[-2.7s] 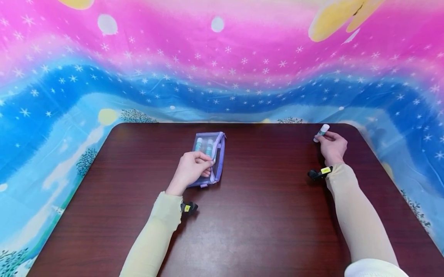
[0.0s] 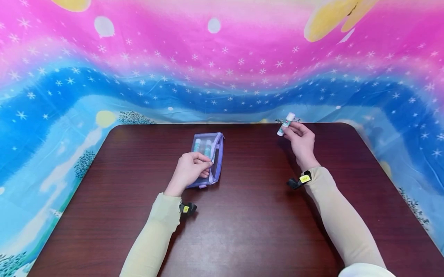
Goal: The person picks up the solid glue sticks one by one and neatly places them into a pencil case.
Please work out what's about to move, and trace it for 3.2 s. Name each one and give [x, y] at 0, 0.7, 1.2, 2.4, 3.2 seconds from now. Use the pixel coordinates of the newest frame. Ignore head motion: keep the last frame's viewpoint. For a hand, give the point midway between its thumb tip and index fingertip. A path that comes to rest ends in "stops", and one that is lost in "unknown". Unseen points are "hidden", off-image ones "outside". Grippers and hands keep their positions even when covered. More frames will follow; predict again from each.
white and green glue stick: [286, 125] [268, 130] [257, 131] [232, 142] [221, 152]
right hand: [287, 125] [271, 130] [260, 132] [236, 142] [224, 151]

